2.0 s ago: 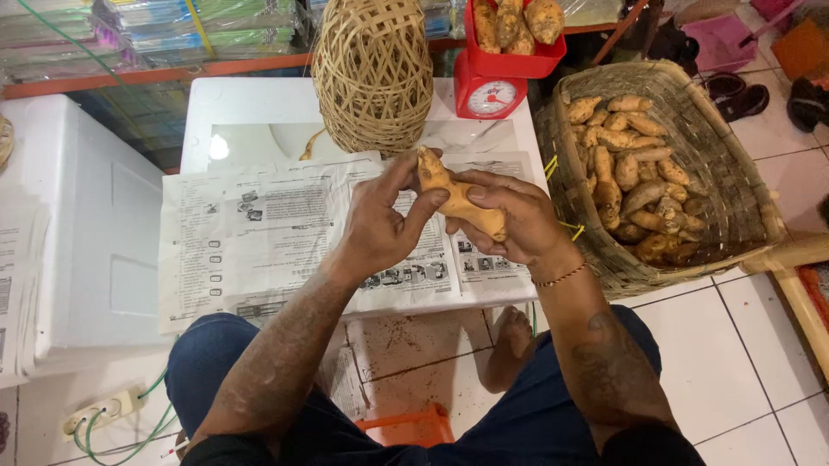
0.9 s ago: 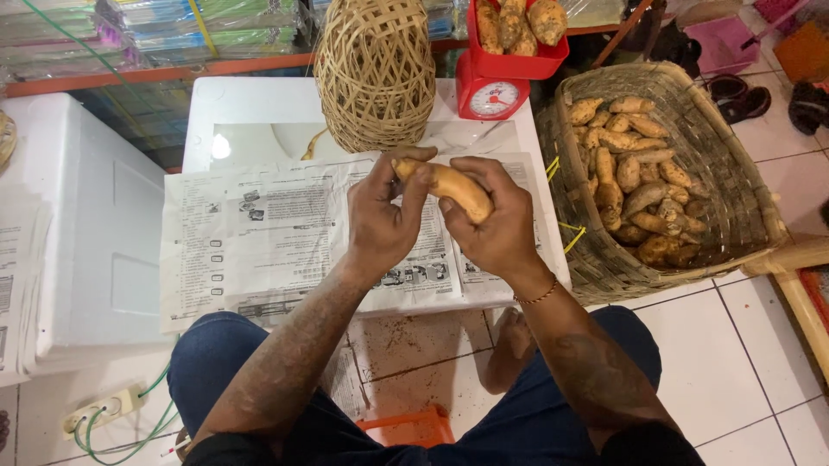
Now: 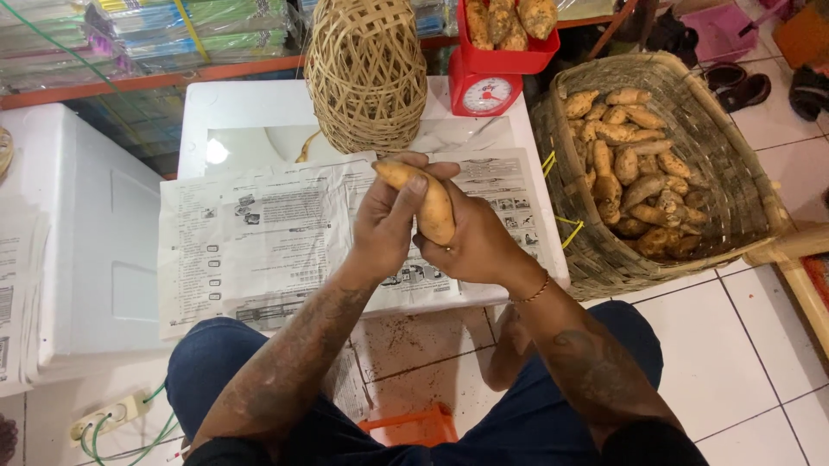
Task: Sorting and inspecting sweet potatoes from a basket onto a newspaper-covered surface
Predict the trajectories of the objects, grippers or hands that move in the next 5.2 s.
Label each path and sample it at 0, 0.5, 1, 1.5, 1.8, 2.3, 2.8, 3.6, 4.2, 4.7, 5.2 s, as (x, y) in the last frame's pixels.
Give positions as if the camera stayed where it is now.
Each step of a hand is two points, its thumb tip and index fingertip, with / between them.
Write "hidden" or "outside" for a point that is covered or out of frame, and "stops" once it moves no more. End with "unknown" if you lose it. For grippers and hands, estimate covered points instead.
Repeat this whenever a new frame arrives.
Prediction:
long curved sweet potato: (427, 197) (419, 211) (431, 191) (421, 191) (417, 198) (415, 194) (417, 196) (414, 208) (414, 204) stops
left hand: (419, 182)/(423, 164) (424, 200)/(433, 186) (424, 178)/(422, 143) (415, 179)/(405, 154) (400, 165)/(398, 169) (412, 182)/(400, 162) (417, 194)/(409, 159) (384, 160)/(423, 177) (393, 171)/(423, 162) (376, 159)/(424, 171) (400, 160)/(411, 176)
right hand: (430, 240)/(424, 199) (421, 253)/(418, 200) (430, 220)/(436, 185) (430, 220)/(430, 189) (419, 224)/(422, 193) (426, 223)/(432, 188) (424, 232)/(427, 202) (413, 242)/(410, 202) (426, 212)/(426, 222) (419, 219)/(414, 201) (418, 230)/(422, 231)

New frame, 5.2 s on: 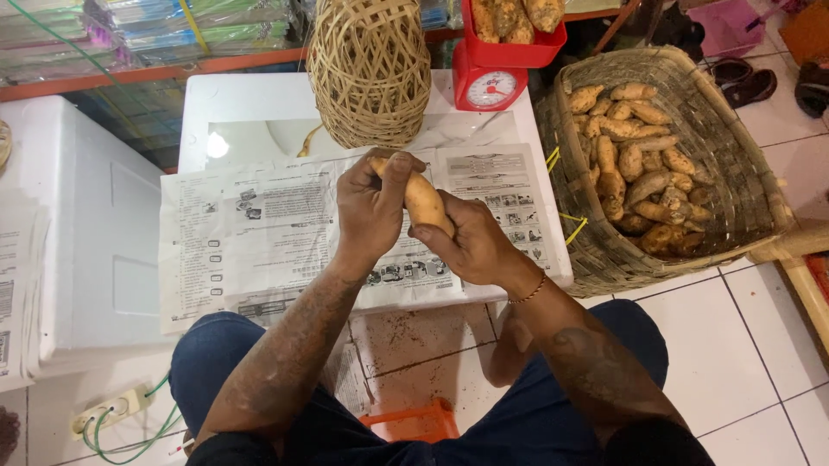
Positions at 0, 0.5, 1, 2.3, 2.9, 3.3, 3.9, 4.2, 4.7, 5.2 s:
long curved sweet potato: (420, 195) (436, 188) (449, 181) (475, 190) (476, 205) (474, 223) (481, 190) (473, 196) (450, 193) (558, 53)
left hand: (405, 153)/(416, 170) (412, 168)/(423, 152) (425, 179)/(432, 149) (465, 215)/(466, 173) (457, 193)/(459, 230) (454, 206)/(456, 262) (466, 208)/(463, 189) (467, 209)/(459, 177) (409, 168)/(420, 150) (433, 240)/(431, 196)
right hand: (422, 225)/(427, 226) (446, 204)/(450, 238) (444, 208)/(464, 218) (514, 151)/(500, 160) (518, 180)/(495, 167) (471, 234)/(502, 183) (504, 162)/(493, 172) (487, 175)/(507, 197) (484, 229)/(453, 199) (550, 98)/(550, 78)

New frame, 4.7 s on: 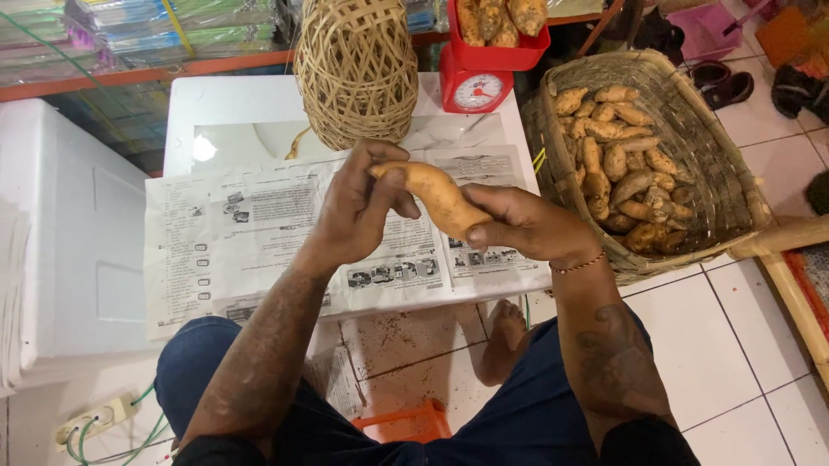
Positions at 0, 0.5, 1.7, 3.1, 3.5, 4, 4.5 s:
long curved sweet potato: (438, 195) (540, 58) (522, 20) hidden hidden hidden hidden
plump speckled sweet potato: (639, 211) (639, 211) (639, 211) (639, 211) (639, 211) (640, 201) (648, 158)
left hand: (397, 172)/(407, 154) (422, 242)/(419, 198) (430, 267)/(427, 237) (429, 296)/(421, 247) (432, 297)/(423, 251) (432, 298)/(422, 249) (429, 284)/(428, 246)
right hand: (471, 230)/(441, 201) (533, 101)/(533, 81) (509, 14)/outside (682, 192)/(679, 197) (634, 213)/(656, 211) (669, 199)/(672, 210) (662, 160)/(657, 168)

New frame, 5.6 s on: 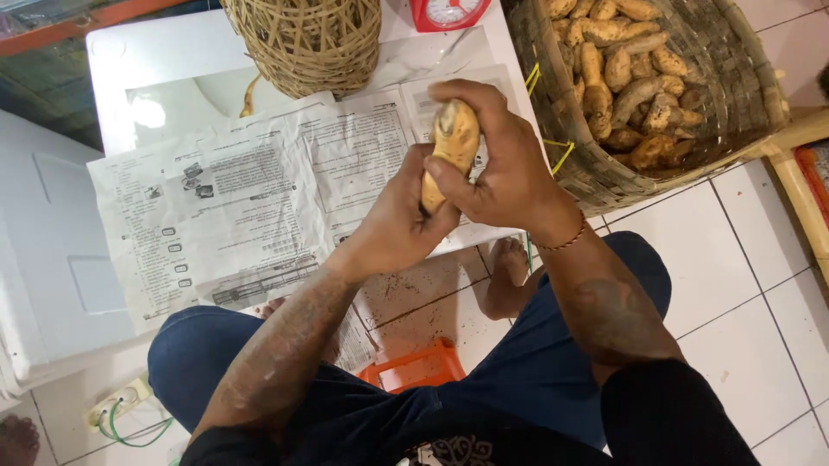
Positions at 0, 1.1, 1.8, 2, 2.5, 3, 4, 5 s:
plump speckled sweet potato: (451, 153) (450, 157) (443, 153) (444, 160) (441, 168) (448, 176) (439, 160) (433, 176)
left hand: (457, 201)/(448, 180) (453, 204)/(442, 173) (429, 168)/(442, 184) (417, 162)/(439, 193) (416, 163)/(440, 192) (421, 161)/(445, 204) (435, 172)/(443, 175) (399, 146)/(441, 194)
right hand: (437, 161)/(442, 91) (440, 130)/(445, 117) (456, 124)/(428, 109) (440, 135)/(433, 115) (457, 113)/(427, 117) (465, 112)/(423, 119) (453, 104)/(440, 105) (416, 154)/(446, 115)

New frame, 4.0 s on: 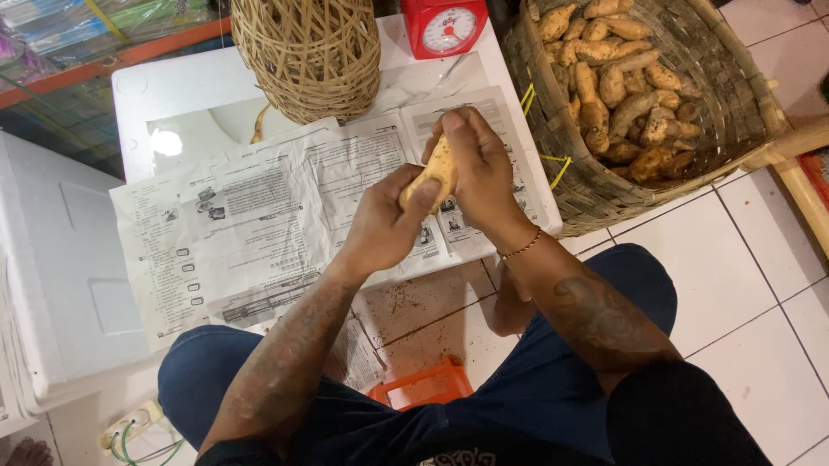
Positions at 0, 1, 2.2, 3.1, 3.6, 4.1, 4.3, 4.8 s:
left hand: (430, 186)/(438, 189) (396, 163)/(438, 207) (427, 183)/(439, 177) (429, 191)/(431, 182) (423, 190)/(432, 167) (427, 182)/(429, 171) (431, 198)/(435, 180) (433, 196)/(432, 171)
right hand: (445, 122)/(434, 124) (411, 169)/(438, 133) (449, 136)/(439, 146) (443, 133)/(427, 147) (439, 133)/(430, 141) (435, 136)/(428, 147) (440, 135)/(429, 150) (432, 133)/(435, 158)

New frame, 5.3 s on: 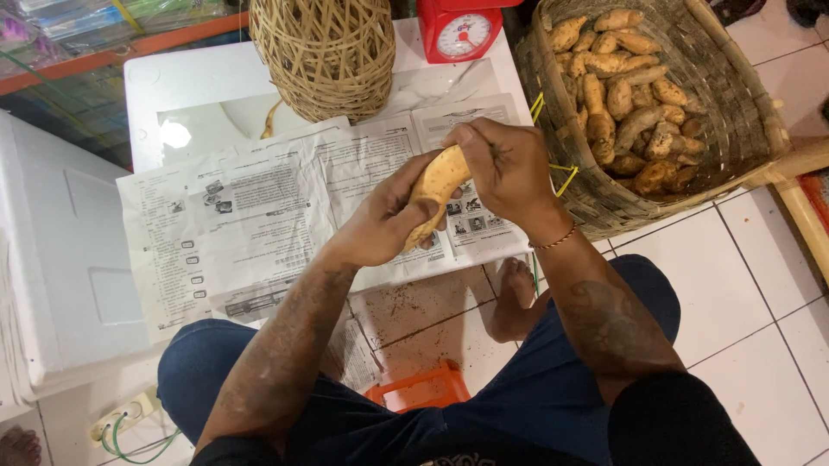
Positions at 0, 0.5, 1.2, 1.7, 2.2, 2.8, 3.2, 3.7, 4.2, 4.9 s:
plump speckled sweet potato: (438, 185) (452, 170) (453, 176) (445, 178) (409, 167) (396, 180) (400, 184) (410, 203) (400, 186) (400, 196)
left hand: (436, 203)/(451, 153) (444, 210)/(459, 162) (432, 196)/(456, 166) (432, 206)/(436, 147) (398, 166)/(391, 115) (389, 166)/(385, 134) (395, 171)/(393, 152) (423, 190)/(421, 179) (405, 169)/(410, 138) (385, 159)/(413, 161)
right hand: (461, 126)/(449, 150) (497, 108)/(469, 129) (501, 118)/(472, 131) (460, 171)/(458, 151) (415, 217)/(402, 188) (416, 206)/(415, 187) (419, 202)/(420, 184) (409, 238)/(414, 227) (402, 226)/(413, 209) (395, 229)/(405, 217)

